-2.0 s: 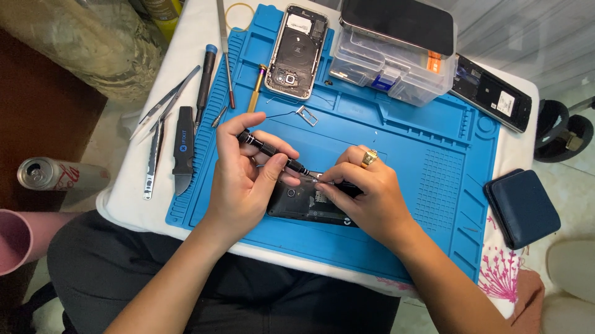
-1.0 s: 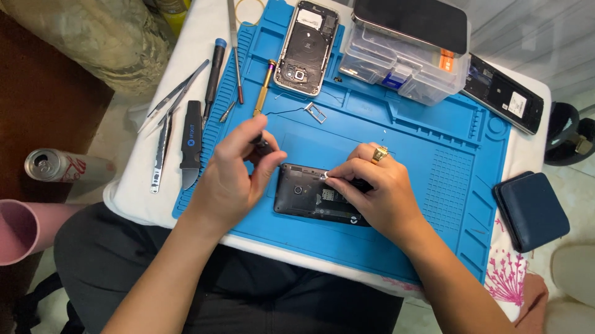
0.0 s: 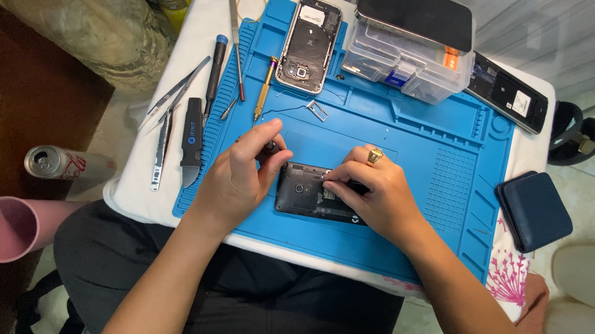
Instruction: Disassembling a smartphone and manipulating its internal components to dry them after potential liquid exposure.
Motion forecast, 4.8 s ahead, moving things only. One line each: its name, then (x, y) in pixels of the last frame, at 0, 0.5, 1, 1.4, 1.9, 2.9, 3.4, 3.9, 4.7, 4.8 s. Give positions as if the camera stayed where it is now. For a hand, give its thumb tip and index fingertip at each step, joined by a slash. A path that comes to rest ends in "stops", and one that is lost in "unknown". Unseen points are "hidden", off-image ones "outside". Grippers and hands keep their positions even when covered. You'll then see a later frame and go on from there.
black precision screwdriver: (271, 147) (261, 138) (262, 137) (262, 137) (273, 149) (289, 147) (288, 147) (287, 147) (291, 148) (291, 150)
left hand: (285, 155)/(274, 126) (269, 140)/(253, 104) (270, 139)/(257, 104) (269, 139)/(258, 102) (286, 154)/(280, 125) (288, 148)/(310, 132) (293, 146)/(307, 132) (298, 147)/(304, 128) (298, 154)/(308, 130) (297, 147)/(307, 131)

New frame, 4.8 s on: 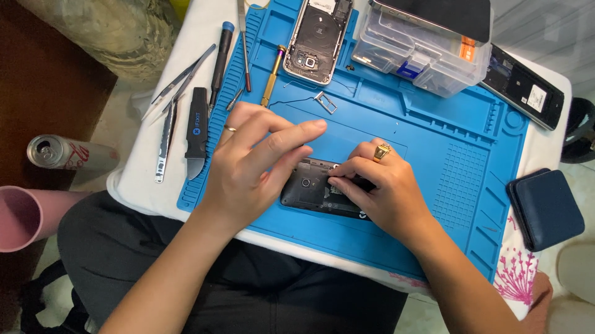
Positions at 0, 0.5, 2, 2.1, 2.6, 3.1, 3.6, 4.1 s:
black precision screwdriver: (300, 144) (297, 152) (308, 162) (309, 162) (303, 160) (311, 164) stops
left hand: (306, 141)/(318, 125) (318, 157)/(323, 132) (304, 168)/(296, 134) (306, 170)/(298, 137) (300, 167)/(288, 133) (306, 173)/(299, 140) stops
right hand: (332, 178)/(335, 177) (331, 177)/(337, 178) (329, 183)/(340, 182) (329, 184)/(341, 183) (329, 184)/(339, 182) (329, 184)/(341, 182) (328, 186)/(341, 184) (327, 188)/(345, 185)

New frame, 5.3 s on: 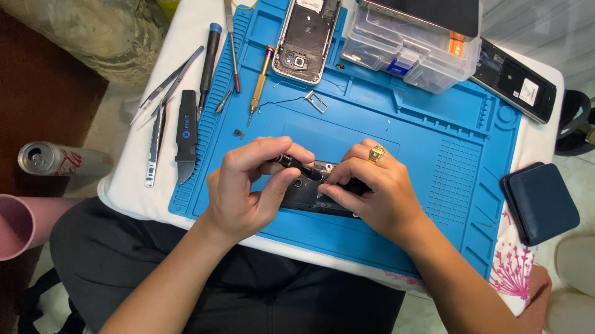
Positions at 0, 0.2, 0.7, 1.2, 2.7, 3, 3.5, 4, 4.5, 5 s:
black precision screwdriver: (299, 166) (285, 160) (255, 132) (252, 132) (255, 134) (275, 150) hidden hidden hidden hidden
left hand: (294, 176)/(282, 145) (285, 162)/(265, 125) (259, 116)/(240, 89) (256, 115)/(237, 89) (260, 121)/(239, 91) (291, 153)/(283, 124) (300, 164)/(308, 150) (304, 164)/(310, 140) (288, 158)/(303, 142) (295, 158)/(305, 138)
right hand: (320, 185)/(338, 184) (320, 187)/(337, 185) (325, 178)/(333, 179) (324, 179)/(331, 178) (324, 179)/(330, 178) (317, 188)/(324, 173) (304, 210)/(302, 161) (298, 164)/(308, 157) (296, 166)/(299, 162) (296, 164)/(296, 154)

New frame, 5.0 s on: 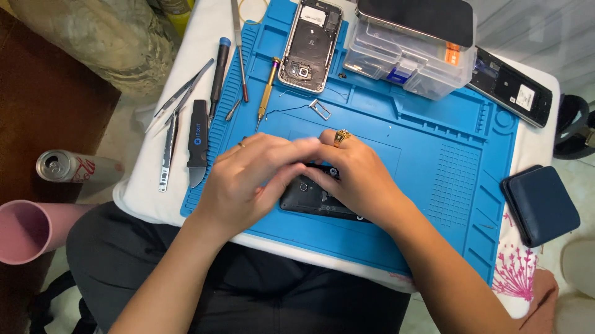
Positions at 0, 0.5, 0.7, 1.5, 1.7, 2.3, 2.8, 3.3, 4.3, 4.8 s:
black precision screwdriver: hidden (250, 121) (254, 125) (264, 133) (265, 133) (264, 134) (269, 142) (274, 154) hidden hidden
black smartphone with back cover removed: (325, 192) (325, 192) (324, 192) (324, 192) (324, 192) (323, 192) (324, 190) (323, 179) stops
left hand: (304, 164)/(313, 146) (247, 117)/(240, 88) (253, 119)/(244, 88) (267, 129)/(246, 98) (267, 129)/(244, 96) (267, 129)/(243, 99) (272, 142)/(255, 112) (278, 165)/(270, 137) (302, 180)/(306, 169) (295, 167)/(303, 165)
right hand: (303, 170)/(303, 160) (305, 170)/(303, 160) (305, 170)/(303, 160) (300, 168)/(308, 162) (302, 167)/(313, 165) (301, 167)/(314, 166) (300, 187)/(305, 154) (309, 205)/(307, 146) (307, 200)/(306, 143) (308, 200)/(306, 143)

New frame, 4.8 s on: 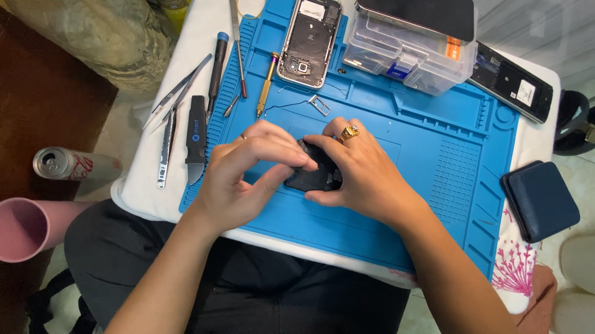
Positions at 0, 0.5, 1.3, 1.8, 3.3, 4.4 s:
black smartphone with back cover removed: (325, 174) (327, 171) (348, 181) (348, 181) (332, 173) (318, 182)
left hand: (294, 164)/(301, 162) (304, 169)/(309, 166) (303, 178)/(308, 172) (301, 179)/(306, 171) (303, 174)/(308, 168) (242, 114)/(225, 73)
right hand: (308, 197)/(305, 140) (308, 198)/(305, 138) (402, 35)/outside (400, 23)/outside (315, 213)/(310, 141) (310, 212)/(299, 151)

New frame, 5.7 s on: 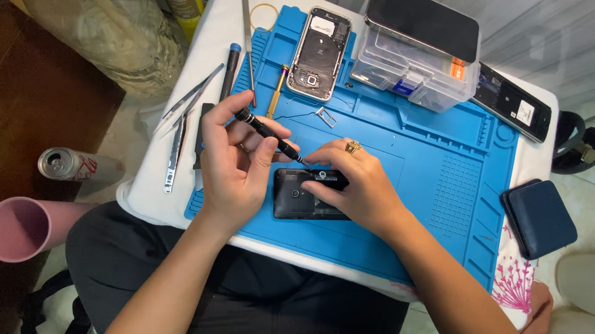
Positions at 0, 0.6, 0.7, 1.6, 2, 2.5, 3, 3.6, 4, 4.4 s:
black precision screwdriver: (271, 137) (276, 139) (277, 139) (303, 161) (307, 162) (330, 157) stops
black smartphone with back cover removed: (318, 195) (319, 194) (320, 194) (331, 194) stops
left hand: (273, 140)/(250, 100) (277, 142)/(256, 101) (278, 142)/(257, 103) (305, 170)/(301, 146) (309, 171)/(307, 148) (329, 156)/(344, 148) (323, 153)/(341, 147) (326, 158)/(342, 145) (337, 166)/(341, 145) (331, 160)/(339, 147)
right hand: (304, 184)/(308, 162) (311, 173)/(315, 171) (311, 173)/(315, 171) (326, 176)/(321, 170) (325, 174)/(321, 171) (328, 174)/(325, 169) (327, 173)/(327, 169) (327, 172)/(329, 171) (325, 173)/(325, 168) (327, 171)/(326, 167)

